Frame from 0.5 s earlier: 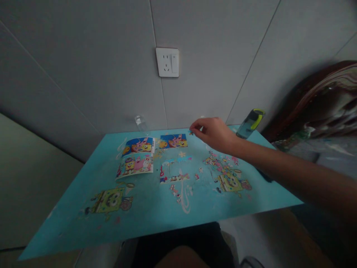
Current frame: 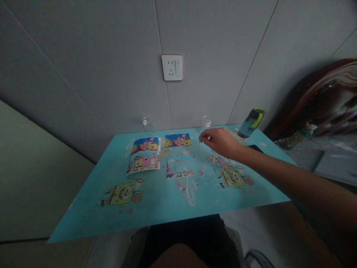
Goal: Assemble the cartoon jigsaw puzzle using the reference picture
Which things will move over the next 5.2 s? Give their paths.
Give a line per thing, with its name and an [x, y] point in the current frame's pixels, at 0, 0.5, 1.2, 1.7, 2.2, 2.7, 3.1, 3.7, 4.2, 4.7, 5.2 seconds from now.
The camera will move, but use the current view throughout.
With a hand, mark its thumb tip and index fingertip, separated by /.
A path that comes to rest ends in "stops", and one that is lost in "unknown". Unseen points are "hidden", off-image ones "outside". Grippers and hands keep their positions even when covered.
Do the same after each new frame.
small dark puzzle piece: [201, 141] [205, 159] [205, 165] [206, 167] [206, 167] [206, 167] hidden hidden hidden hidden hidden
right hand: [203, 138]/[199, 140] [206, 158]/[204, 159] [204, 161]/[203, 160] [204, 180]/[204, 175] [203, 180]/[203, 173] [202, 176]/[202, 171] [202, 172]/[201, 170] [185, 193]/[184, 186] [187, 191]/[184, 186] [189, 194]/[184, 187] [192, 195]/[188, 190]

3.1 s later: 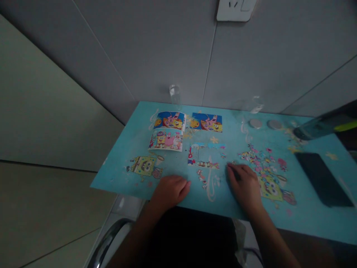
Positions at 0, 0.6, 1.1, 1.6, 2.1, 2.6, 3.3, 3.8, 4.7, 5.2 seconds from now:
small white and pink puzzle piece: [204, 186] [204, 182] [204, 180] [206, 183] [209, 183] [209, 183] [208, 181] [208, 183] [221, 165] [220, 165]
left hand: [187, 183]/[182, 190] [188, 182]/[182, 189] [188, 183]/[182, 189] [188, 182]/[182, 189] [188, 182]/[182, 189] [188, 182]/[182, 189] [188, 182]/[182, 189] [188, 182]/[182, 189] [219, 180]/[222, 170] [219, 180]/[220, 169]
right hand: [229, 169]/[227, 165] [205, 185]/[204, 177] [207, 184]/[204, 176] [209, 187]/[205, 178] [212, 189]/[208, 182] [209, 188]/[208, 182] [213, 187]/[207, 182] [212, 187]/[209, 185] [226, 165]/[222, 166] [225, 165]/[221, 167]

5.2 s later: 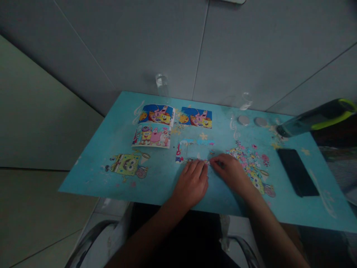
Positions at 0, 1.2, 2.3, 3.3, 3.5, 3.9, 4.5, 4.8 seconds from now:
small white and pink puzzle piece: [209, 162] [209, 163] [210, 156] [219, 138] stops

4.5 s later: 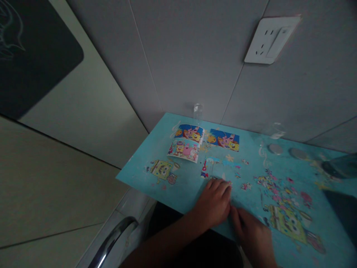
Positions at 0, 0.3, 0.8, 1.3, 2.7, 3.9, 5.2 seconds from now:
left hand: [233, 202]/[234, 190] [230, 203]/[235, 190] [225, 200]/[233, 190] [222, 198]/[233, 189] [216, 198]/[221, 186] [194, 187]/[203, 179] [195, 187]/[204, 179]
right hand: [235, 215]/[233, 219] [232, 207]/[232, 215] [230, 201]/[229, 210] [228, 201]/[228, 208] [229, 204]/[231, 213] [215, 209]/[215, 212] [249, 164]/[250, 158]

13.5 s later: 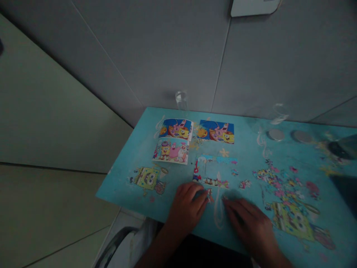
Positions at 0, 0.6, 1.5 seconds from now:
small white and pink puzzle piece: [225, 198] [212, 194] [230, 190]
left hand: [207, 201]/[209, 193] [207, 203]/[212, 199] [227, 198]/[229, 187]
right hand: [231, 212]/[224, 205] [216, 201]/[211, 192] [234, 195]/[231, 195]

